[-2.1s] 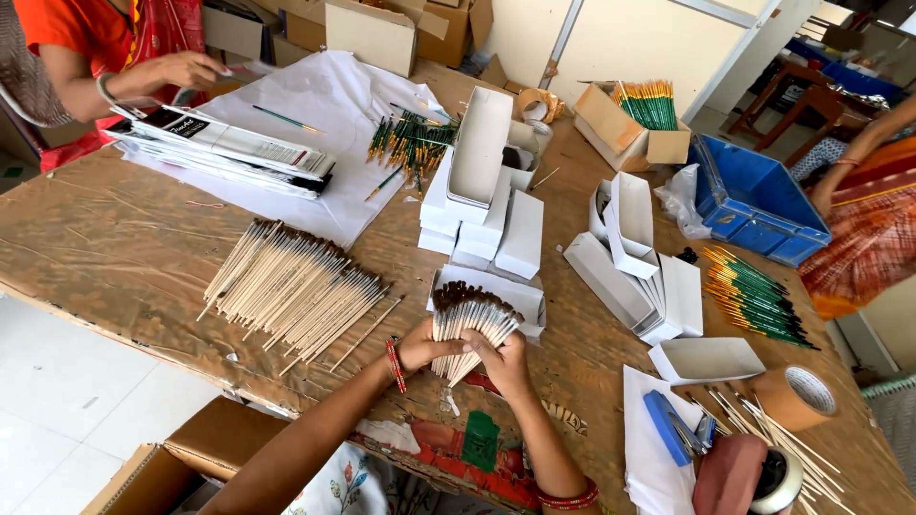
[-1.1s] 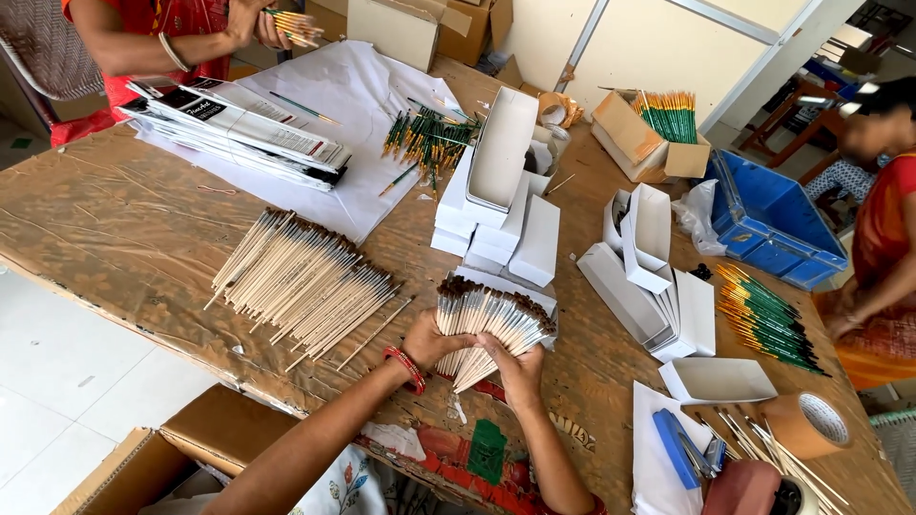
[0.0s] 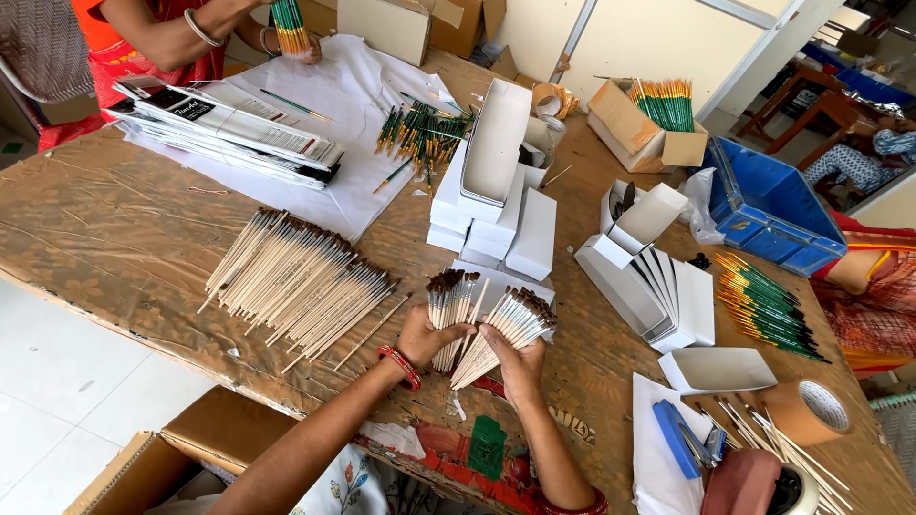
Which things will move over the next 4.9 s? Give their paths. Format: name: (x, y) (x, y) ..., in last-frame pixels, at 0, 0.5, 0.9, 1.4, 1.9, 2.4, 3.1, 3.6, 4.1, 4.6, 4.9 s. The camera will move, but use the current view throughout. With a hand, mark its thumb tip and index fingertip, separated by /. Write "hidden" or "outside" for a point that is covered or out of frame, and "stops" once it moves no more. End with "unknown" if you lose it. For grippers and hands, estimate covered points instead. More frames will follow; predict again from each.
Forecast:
bundle of wooden paintbrushes: (484, 326) (447, 319) (448, 326) (475, 326) (472, 315) (476, 292) (479, 292) (484, 299) (486, 307) (488, 304) (505, 315)
open white cardboard box: (501, 288) (501, 288) (501, 288) (501, 288) (501, 288) (529, 282) (513, 290) (509, 299) (469, 279) (465, 281) (480, 286)
left hand: (469, 329)/(471, 317) (462, 322)/(462, 314) (459, 320)/(466, 310) (486, 367)/(487, 336) (483, 341)/(491, 327) (489, 311)/(495, 298) (491, 323)/(496, 308) (493, 329)/(499, 314) (489, 338)/(498, 324) (492, 337)/(499, 323) (507, 349)/(512, 330)
right hand: (487, 330)/(490, 320) (476, 345)/(475, 329) (466, 361)/(458, 343) (453, 375)/(452, 361) (538, 317)/(535, 303) (507, 307)/(505, 284) (525, 281)/(523, 276) (509, 307)/(508, 295) (506, 311)/(505, 296) (513, 318)/(515, 312) (511, 301)/(516, 294)

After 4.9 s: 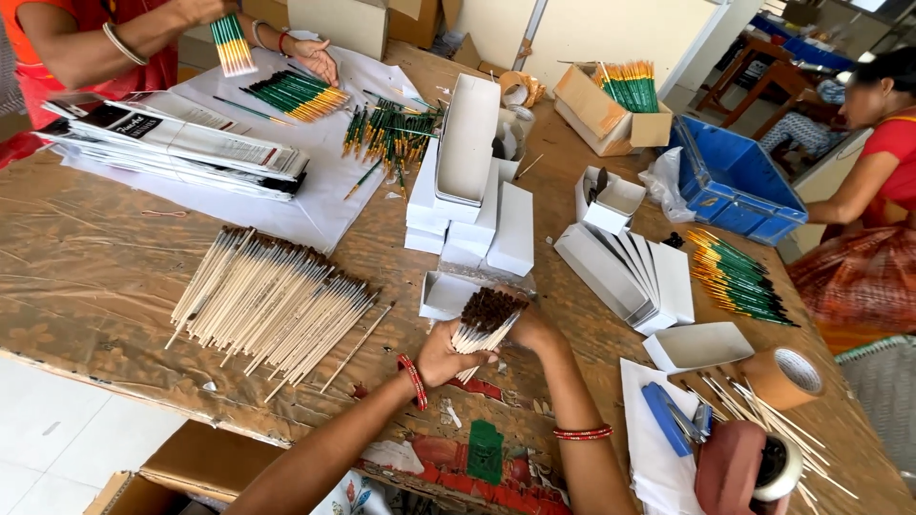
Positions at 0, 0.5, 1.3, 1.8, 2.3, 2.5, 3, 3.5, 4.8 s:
bundle of wooden paintbrushes: (484, 323) (548, 363) (587, 405) (582, 407) (564, 358) (561, 353) (562, 357) (565, 364) (565, 368)
open white cardboard box: (455, 296) (476, 297) stops
small bunch of wooden paintbrushes: hidden hidden hidden hidden hidden hidden (628, 383) (625, 395) (641, 403)
left hand: (488, 359)/(492, 338) (543, 399)/(550, 367) (592, 435)/(584, 395) (584, 442)/(582, 412) (571, 392)/(581, 375) (572, 387)/(576, 367) (575, 390)/(582, 373) (576, 398)/(576, 382) (575, 398)/(586, 382)
right hand: (488, 306)/(492, 298) (530, 381)/(576, 310) (591, 430)/(627, 370) (619, 421)/(622, 363) (591, 372)/(594, 353) (589, 365)/(596, 348) (623, 376)/(624, 357) (621, 375)/(612, 367) (639, 385)/(632, 372)

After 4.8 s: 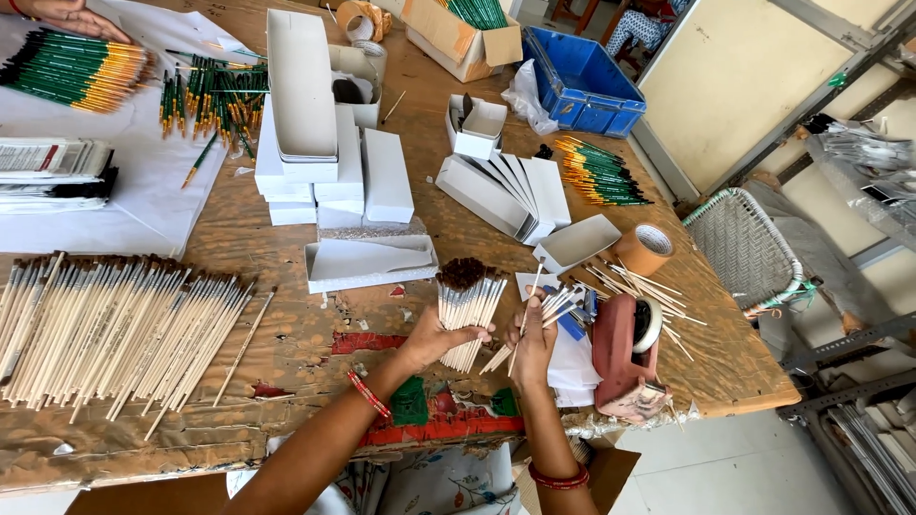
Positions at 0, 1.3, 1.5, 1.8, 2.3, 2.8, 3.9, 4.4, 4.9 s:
bundle of wooden paintbrushes: (467, 308) (475, 313) (476, 313) (473, 312) (468, 311) (464, 310) (393, 279) stops
small bunch of wooden paintbrushes: (535, 320) (537, 330) (535, 328) (532, 327) (527, 327) (520, 330) (342, 268) stops
left hand: (481, 332)/(488, 314) (494, 344)/(498, 327) (493, 344)/(494, 329) (487, 336)/(488, 321) (487, 337)/(489, 323) (485, 332)/(487, 318) (411, 301)/(410, 280) (411, 301)/(407, 289) (410, 297)/(408, 293)
right hand: (533, 304)/(526, 293) (522, 325)/(521, 315) (508, 325)/(511, 312) (504, 330)/(503, 322) (503, 327)/(503, 316) (513, 327)/(507, 322) (426, 254)/(415, 242) (436, 269)/(430, 256) (440, 269)/(431, 258)

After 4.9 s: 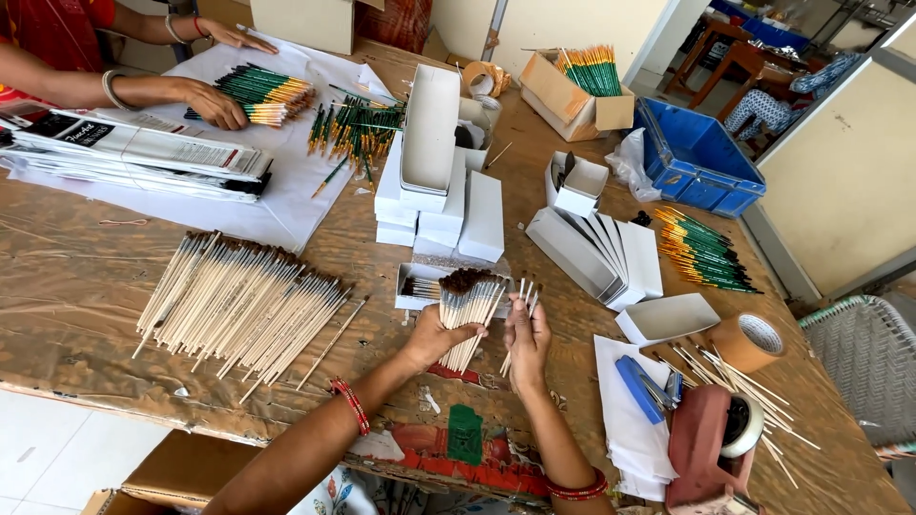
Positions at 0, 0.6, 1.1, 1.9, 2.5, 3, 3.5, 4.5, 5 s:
right hand: (514, 308)/(507, 297) (501, 316)/(497, 312) (499, 315)/(496, 305) (499, 315)/(496, 307) (500, 314)/(501, 302) stops

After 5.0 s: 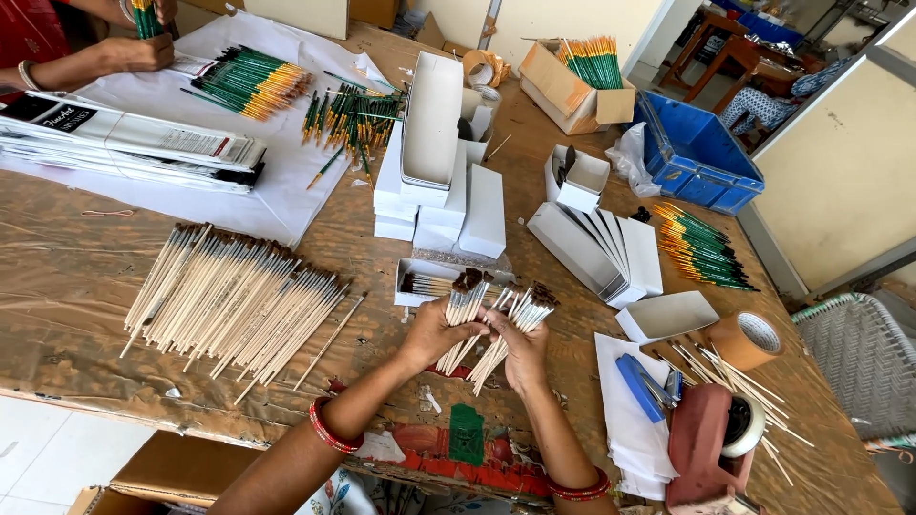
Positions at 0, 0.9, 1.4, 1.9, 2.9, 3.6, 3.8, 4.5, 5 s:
bundle of wooden paintbrushes: (464, 312) (468, 313) (467, 312) (468, 312) (264, 348) (275, 293) (268, 302) (445, 320) (428, 301)
small bunch of wooden paintbrushes: (518, 323) (521, 326) (517, 323) (518, 325) (484, 269) (378, 348) (378, 348) hidden hidden
left hand: (481, 326)/(481, 313) (481, 323)/(477, 312) (481, 323)/(479, 311) (483, 326)/(482, 309) (319, 348)/(272, 303) (290, 276)/(277, 270) (294, 292)/(277, 283) (454, 346)/(465, 329) (435, 328)/(449, 305)
right hand: (499, 313)/(505, 299) (502, 313)/(509, 296) (504, 311)/(507, 297) (502, 313)/(508, 294) (455, 277)/(457, 270) (322, 435)/(293, 426) (274, 415)/(214, 438) (514, 305)/(510, 291) (467, 291)/(462, 270)

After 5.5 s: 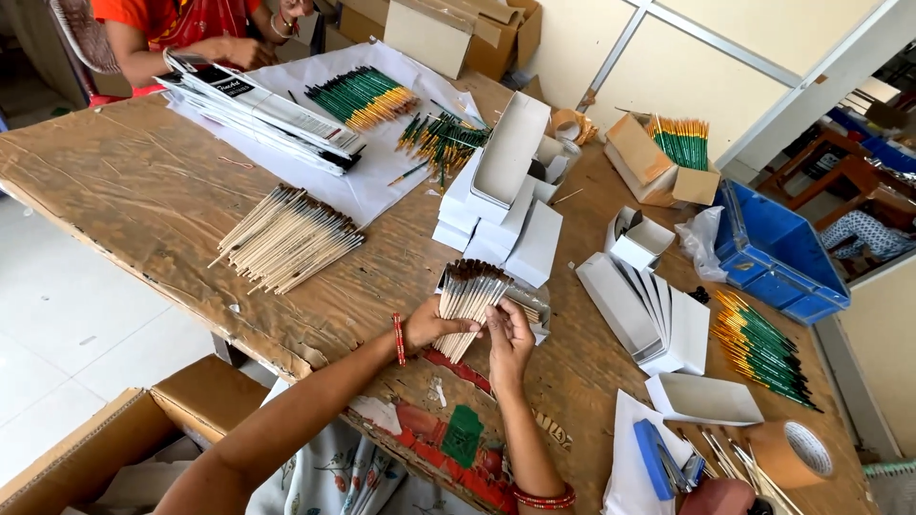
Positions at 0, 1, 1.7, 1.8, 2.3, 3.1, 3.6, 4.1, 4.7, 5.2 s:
right hand: (491, 313)/(496, 300) (516, 316)/(517, 299) (505, 317)/(500, 311) (520, 317)/(511, 310) (497, 322)/(498, 315) (507, 325)/(508, 312) (503, 322)/(507, 308) (498, 324)/(501, 313) stops

